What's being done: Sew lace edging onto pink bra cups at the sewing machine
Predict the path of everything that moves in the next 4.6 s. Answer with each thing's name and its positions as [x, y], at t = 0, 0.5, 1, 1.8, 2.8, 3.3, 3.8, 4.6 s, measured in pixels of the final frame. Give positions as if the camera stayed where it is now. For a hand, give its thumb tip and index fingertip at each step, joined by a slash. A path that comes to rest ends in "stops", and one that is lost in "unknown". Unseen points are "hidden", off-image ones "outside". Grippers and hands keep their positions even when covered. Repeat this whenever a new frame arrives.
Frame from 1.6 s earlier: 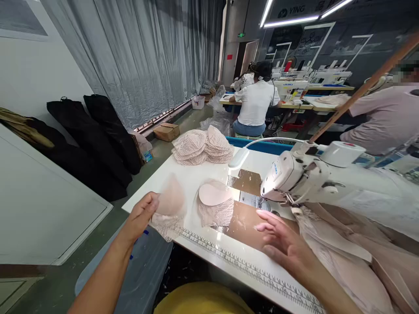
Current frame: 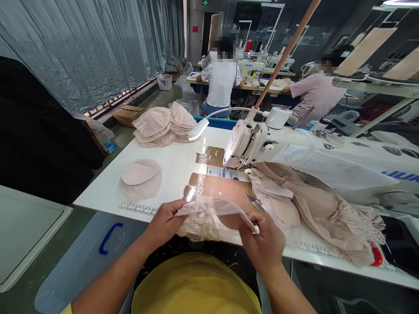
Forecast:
pink lace bra cup: [209, 216] [215, 243] [209, 253] [201, 240] [212, 239] [221, 222] [199, 237] [208, 220]
left hand: [192, 211]/[195, 219] [200, 239]/[204, 210] [199, 249]/[204, 229] [184, 216]/[198, 221] [195, 241]/[209, 221] [185, 240]/[185, 235] [204, 240]/[200, 237] [210, 203]/[203, 212]
right hand: [238, 218]/[242, 224] [220, 226]/[211, 228] [219, 232]/[220, 218] [217, 232]/[220, 240] [223, 217]/[227, 223] [227, 218]/[229, 220] [208, 221]/[209, 227] [213, 201]/[213, 204]

